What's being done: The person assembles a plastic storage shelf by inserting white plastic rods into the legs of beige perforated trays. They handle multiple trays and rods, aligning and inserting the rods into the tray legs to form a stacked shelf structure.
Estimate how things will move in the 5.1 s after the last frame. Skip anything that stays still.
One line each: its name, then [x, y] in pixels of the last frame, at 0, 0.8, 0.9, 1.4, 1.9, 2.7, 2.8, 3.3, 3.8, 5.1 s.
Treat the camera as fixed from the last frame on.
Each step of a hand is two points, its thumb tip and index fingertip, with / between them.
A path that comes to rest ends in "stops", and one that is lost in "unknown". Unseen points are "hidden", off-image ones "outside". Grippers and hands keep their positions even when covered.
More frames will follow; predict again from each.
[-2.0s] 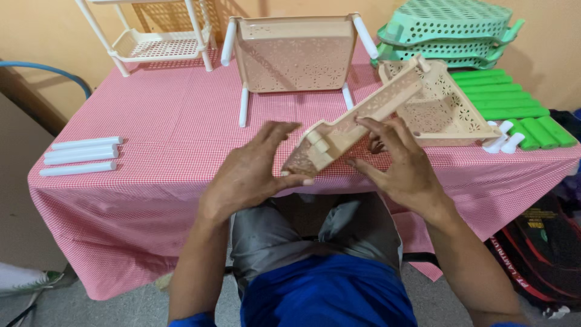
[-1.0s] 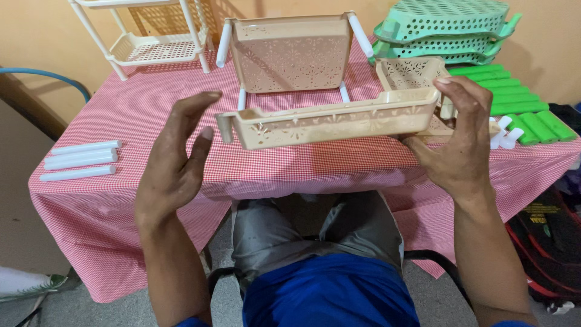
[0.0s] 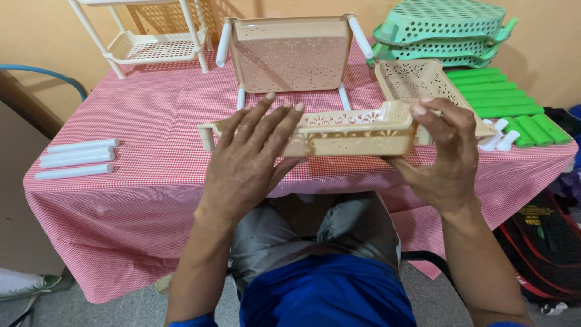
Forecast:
beige perforated tray: [320, 132] [335, 127] [335, 122] [326, 125] [322, 126] [287, 127] [284, 127] [306, 122] [342, 117] [330, 121]
left hand: [309, 162]/[299, 107] [285, 162]/[256, 92] [294, 174]/[252, 94] [317, 176]/[300, 115] [314, 173]/[305, 119] [253, 158]/[228, 103] [244, 154]/[216, 98] [238, 157]/[209, 94] [280, 162]/[236, 95] [293, 137]/[285, 106]
right hand: [372, 153]/[417, 109] [375, 154]/[425, 110] [376, 150]/[421, 112] [367, 150]/[393, 118] [359, 154]/[382, 123] [355, 157]/[400, 103] [352, 157]/[394, 104] [372, 140]/[401, 100] [410, 137]/[416, 98] [380, 150]/[432, 115]

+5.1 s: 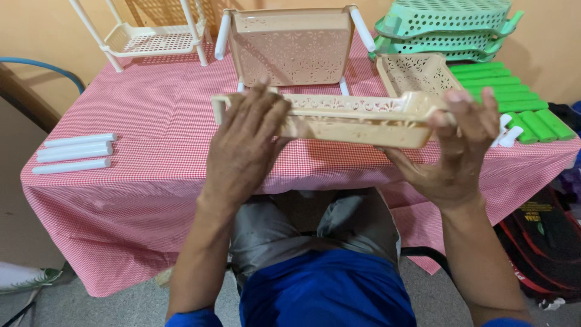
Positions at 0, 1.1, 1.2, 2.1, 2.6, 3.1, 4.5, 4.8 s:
beige perforated tray: [331, 118] [334, 107] [336, 83] [326, 69] [327, 73] [325, 78] [317, 178] [327, 132]
left hand: [294, 134]/[285, 102] [283, 129]/[248, 80] [281, 125]/[225, 71] [279, 135]/[227, 65] [287, 149]/[238, 74] [282, 149]/[266, 79] [280, 137]/[266, 106] [268, 121]/[262, 97]
right hand: [381, 147]/[436, 112] [379, 135]/[432, 99] [387, 132]/[448, 89] [355, 151]/[413, 77] [362, 146]/[396, 79] [363, 148]/[393, 80] [364, 145]/[369, 111] [385, 189]/[437, 134]

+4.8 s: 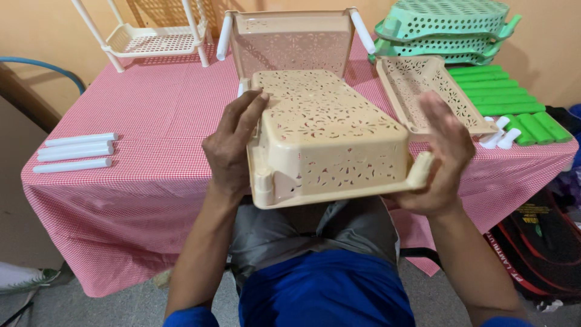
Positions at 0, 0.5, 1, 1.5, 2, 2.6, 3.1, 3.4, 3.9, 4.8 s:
beige perforated tray: [329, 132] [334, 133] [343, 125] [326, 101] [329, 107] [327, 106] [333, 106] [353, 67] [365, 81] [466, 74]
left hand: [269, 120]/[263, 97] [292, 124]/[289, 99] [266, 108]/[264, 92] [276, 119]/[278, 101] [287, 124]/[283, 113] [296, 127]/[245, 152] [271, 122]/[229, 121] [267, 107]/[223, 88] [298, 119]/[284, 79] [447, 140]/[428, 85]
right hand: [386, 189]/[440, 134] [364, 181]/[384, 136] [408, 117]/[427, 89] [364, 151]/[352, 131] [402, 128]/[393, 112] [399, 122]/[396, 109] [393, 114]/[407, 101] [411, 110]/[408, 101] [399, 111]/[402, 89] [502, 79]/[499, 63]

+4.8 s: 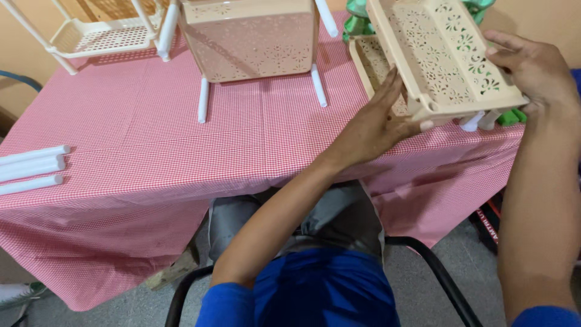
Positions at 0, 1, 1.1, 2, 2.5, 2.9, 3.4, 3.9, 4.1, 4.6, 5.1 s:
beige perforated tray: [440, 53] [413, 66] [413, 66] [412, 58] stops
beige tray with white legs: [252, 38] [252, 38] [252, 38] [252, 38] [252, 38] [252, 38] [251, 39] [249, 71] [253, 71] stops
white plastic rod: [327, 16] [327, 16] [327, 16] [327, 16] [327, 16] [327, 16] [327, 17] [342, 42] [350, 48] stops
left hand: [427, 129]/[405, 67] [399, 129]/[381, 83] [399, 129]/[370, 74] [409, 117]/[400, 75] [381, 100]/[366, 46] [318, 73]/[290, 22] [305, 39]/outside [328, 53]/[317, 1] [335, 58]/[329, 12] stops
right hand: [489, 53]/[486, 35] [455, 58]/[448, 56] [458, 58]/[451, 55] [455, 57]/[467, 38] [403, 63]/[422, 27] [332, 60]/[349, 15] [328, 35]/[335, 9] [347, 70]/[353, 36] [351, 78]/[356, 45] [350, 67]/[358, 34] [350, 67]/[361, 37]

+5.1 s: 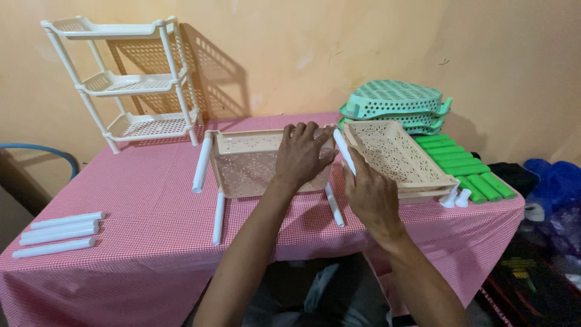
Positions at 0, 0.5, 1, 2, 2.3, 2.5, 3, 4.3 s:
white plastic rod: [345, 153] [347, 153] [343, 165] [301, 211] [302, 208] [302, 204] [299, 199] [291, 177]
left hand: [334, 156]/[331, 128] [328, 148]/[323, 123] [326, 148]/[325, 116] [258, 231]/[247, 210] [259, 228]/[249, 208] [258, 225]/[250, 205] [256, 214]/[252, 191] [254, 189]/[253, 173]
right hand: [345, 167]/[351, 148] [351, 164]/[356, 150] [355, 177]/[354, 161] [351, 212]/[350, 195] [351, 210]/[351, 194] [349, 206]/[350, 191] [344, 208]/[344, 194] [330, 181]/[331, 170]

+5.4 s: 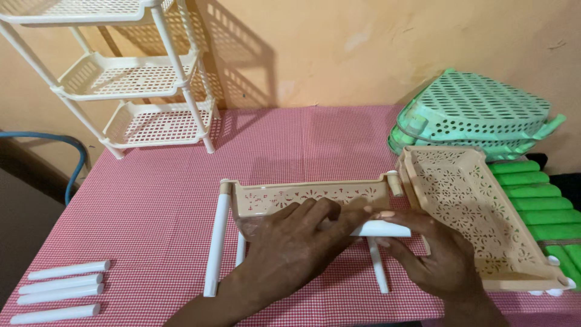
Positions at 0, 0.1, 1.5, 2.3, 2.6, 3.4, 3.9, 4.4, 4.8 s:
white plastic rod: [368, 228] [363, 226] [339, 215] [340, 218] [342, 222] [343, 228] [343, 231] [344, 233] [337, 237]
left hand: [346, 243]/[361, 205] [343, 242]/[352, 203] [288, 220]/[287, 205] [289, 221]/[285, 206] [295, 224]/[288, 207] [297, 232]/[291, 215] [295, 233]/[293, 214] [297, 229]/[293, 215] [288, 240]/[284, 228]
right hand: [382, 242]/[394, 215] [382, 239]/[393, 215] [378, 223]/[391, 211] [380, 222]/[390, 209] [379, 226]/[388, 206] [382, 229]/[390, 211] [378, 233]/[391, 217] [383, 243]/[388, 222] [376, 252]/[377, 229]

